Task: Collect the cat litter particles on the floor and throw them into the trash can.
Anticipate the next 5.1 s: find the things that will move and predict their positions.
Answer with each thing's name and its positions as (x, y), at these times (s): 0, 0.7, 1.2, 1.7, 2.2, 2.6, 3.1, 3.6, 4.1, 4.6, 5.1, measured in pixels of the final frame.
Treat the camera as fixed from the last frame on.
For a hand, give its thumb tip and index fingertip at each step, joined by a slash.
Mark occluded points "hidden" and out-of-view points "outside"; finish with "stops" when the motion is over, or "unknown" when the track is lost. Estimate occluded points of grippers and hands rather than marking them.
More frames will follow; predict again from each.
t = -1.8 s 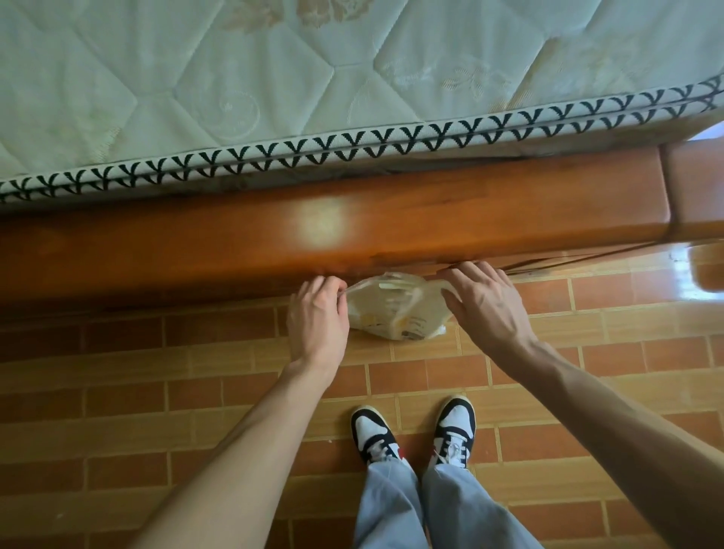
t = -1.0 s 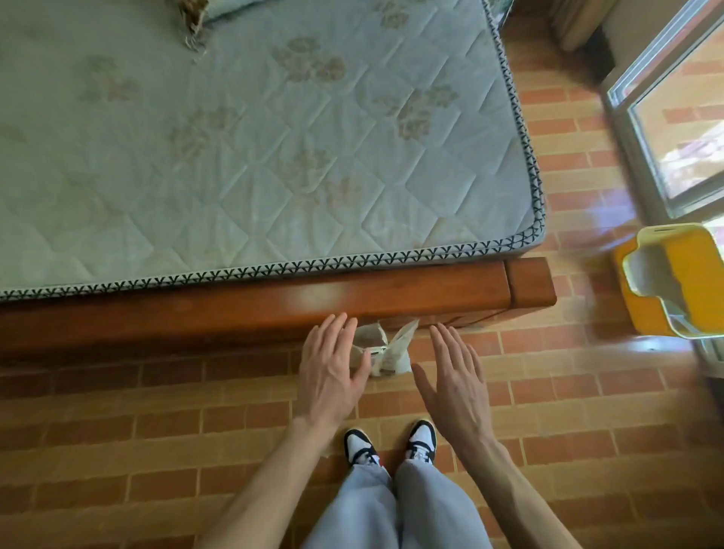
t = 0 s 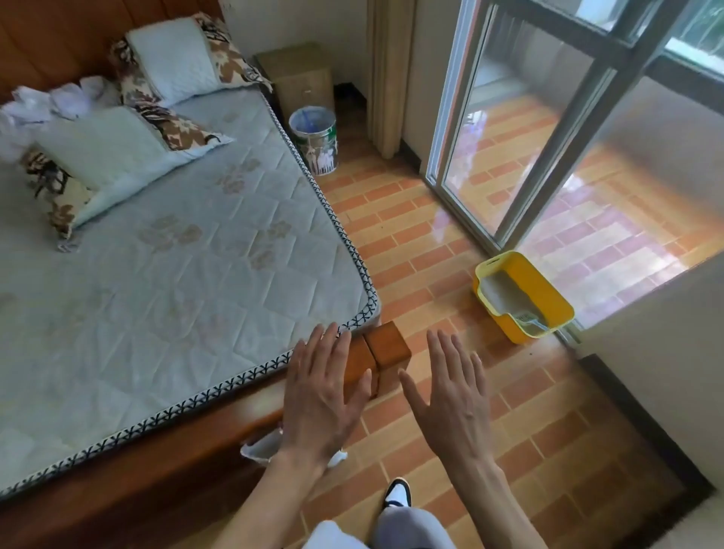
left hand: (363, 367)/(344, 332) (483, 267)/(469, 242) (514, 231)/(501, 214) (533, 221)/(512, 210) (493, 259)/(480, 251) (463, 310)/(456, 301) (454, 325)/(449, 316) (443, 316)/(441, 311) (429, 315)/(436, 311) stops
right hand: (404, 370)/(436, 333) (520, 281)/(550, 265) (556, 246)/(584, 230) (567, 232)/(579, 215) (525, 267)/(533, 252) (488, 314)/(493, 301) (470, 331)/(474, 319) (463, 321)/(468, 315) (462, 316)/(463, 316) (456, 313)/(458, 315) (438, 312)/(443, 315)

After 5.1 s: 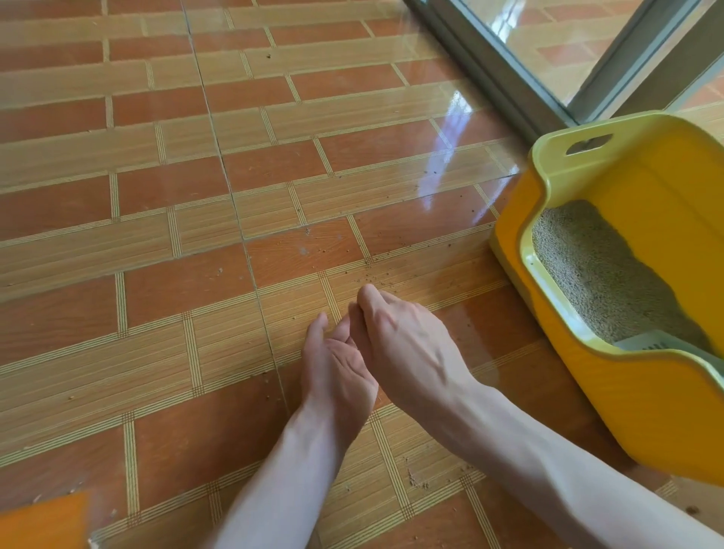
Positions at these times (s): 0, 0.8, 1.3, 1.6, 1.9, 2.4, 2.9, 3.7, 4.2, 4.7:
bunch of gray cat litter particles: hidden (325, 359) (277, 364) (278, 365) (280, 361) (294, 366) (292, 365) (289, 364) (294, 367) (307, 370)
left hand: (329, 313)/(370, 304) (316, 318)/(357, 303) (270, 321)/(310, 301) (269, 323)/(309, 304) (273, 321)/(313, 301) (287, 327)/(326, 306) (319, 329)/(351, 304) (284, 326)/(323, 304) (287, 329)/(326, 308) (298, 337)/(337, 316)
right hand: (354, 305)/(372, 321) (401, 274)/(416, 293) (326, 264)/(360, 251) (360, 246)/(392, 241) (395, 250)/(387, 253) (384, 300)/(389, 314) (318, 328)/(326, 339) (354, 245)/(376, 245) (385, 290)/(386, 289) (401, 324)/(405, 334)

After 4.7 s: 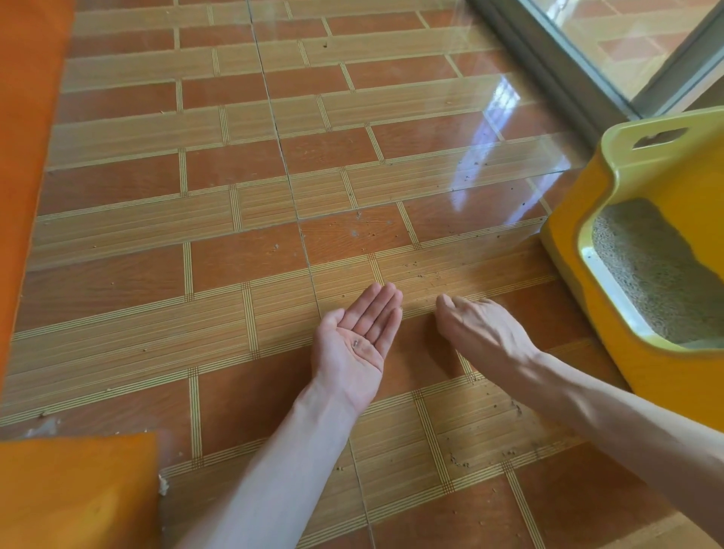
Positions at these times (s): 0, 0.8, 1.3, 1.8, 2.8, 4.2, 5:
bunch of gray cat litter particles: (356, 344) (374, 354) (362, 349) (360, 350) (409, 397) (416, 449) (431, 460)
left hand: (350, 312)/(388, 295) (369, 318)/(406, 301) (356, 315)/(393, 297) (354, 318)/(390, 299) (405, 366)/(446, 349) (409, 407)/(458, 394) (429, 412)/(483, 407)
right hand: (448, 309)/(452, 318) (430, 301)/(444, 321) (431, 299)/(462, 302) (461, 310)/(456, 317) (501, 379)/(519, 407) (515, 471)/(513, 487) (468, 451)/(482, 458)

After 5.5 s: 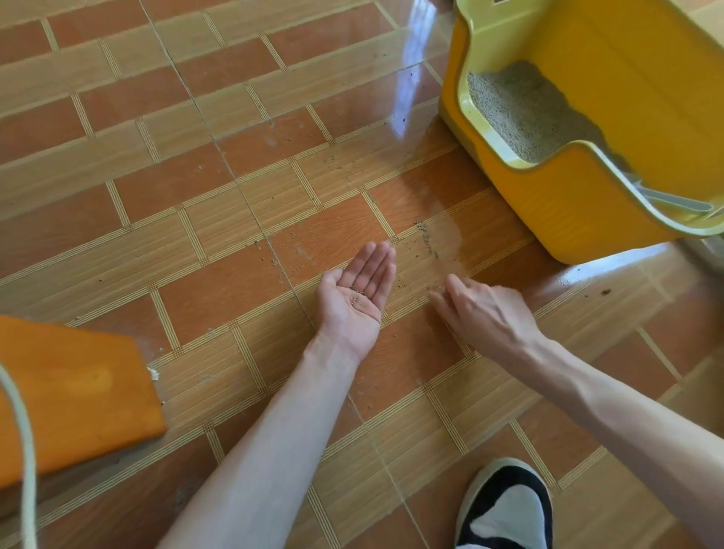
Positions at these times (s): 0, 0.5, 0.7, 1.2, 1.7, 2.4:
bunch of gray cat litter particles: (356, 301) (345, 299) stops
left hand: (352, 271)/(384, 249) (336, 270)/(368, 247) (334, 267)/(367, 243) (332, 261)/(367, 240) (334, 261)/(367, 239) (338, 260)/(372, 240)
right hand: (432, 293)/(459, 302) (401, 294)/(425, 291) (385, 290)/(415, 283) (412, 201)/(428, 189) (432, 222)/(446, 230) (434, 240)/(430, 237)

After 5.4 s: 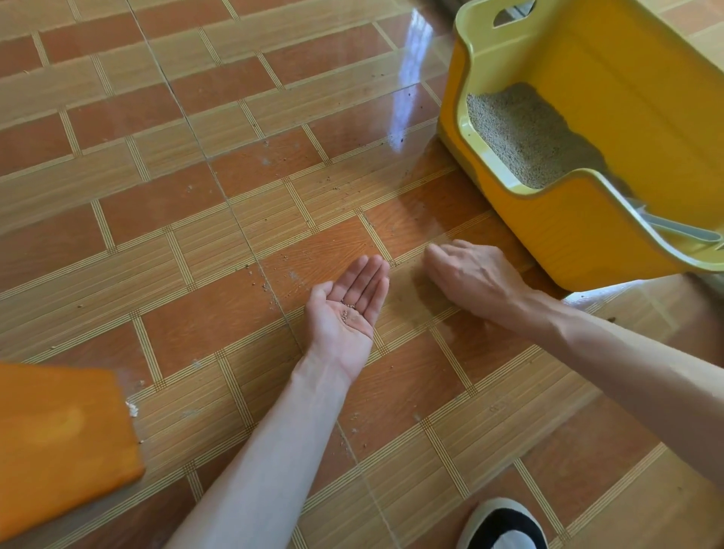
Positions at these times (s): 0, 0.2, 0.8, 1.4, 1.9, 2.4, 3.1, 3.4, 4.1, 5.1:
bunch of gray cat litter particles: (346, 315) (346, 313) (345, 316) (345, 315) (345, 314) (345, 295) hidden hidden hidden hidden
right hand: (432, 262)/(443, 267) (456, 249)/(474, 267) (420, 276)/(446, 279) (431, 275)/(438, 291) (435, 283)/(442, 301) (421, 217)/(432, 244) unknown

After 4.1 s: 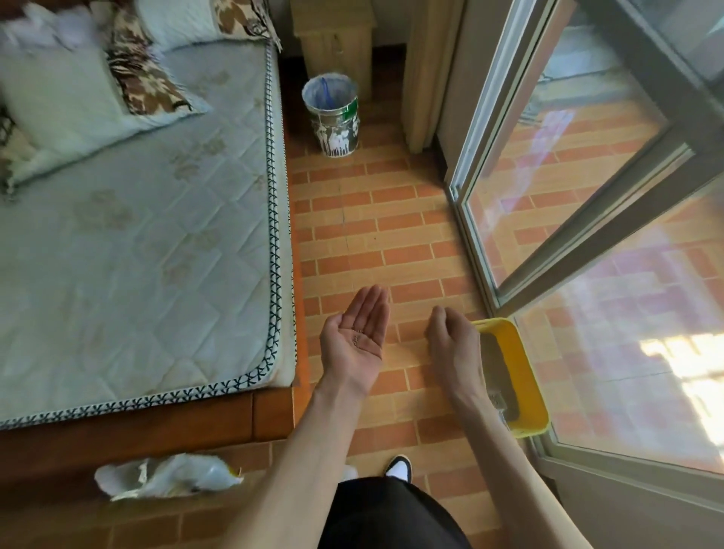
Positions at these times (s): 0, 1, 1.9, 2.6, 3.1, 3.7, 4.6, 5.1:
bunch of gray cat litter particles: (358, 340) (282, 138) (300, 21) outside outside outside (308, 52) hidden
left hand: (350, 314)/(375, 293) (272, 117)/(293, 99) (291, 4)/outside outside outside outside (300, 42)/(310, 41) (304, 42)/(309, 43)
right hand: (438, 310)/(431, 337) (354, 105)/(348, 123) outside/(364, 7) outside outside outside (338, 28)/(338, 32) (336, 30)/(336, 32)

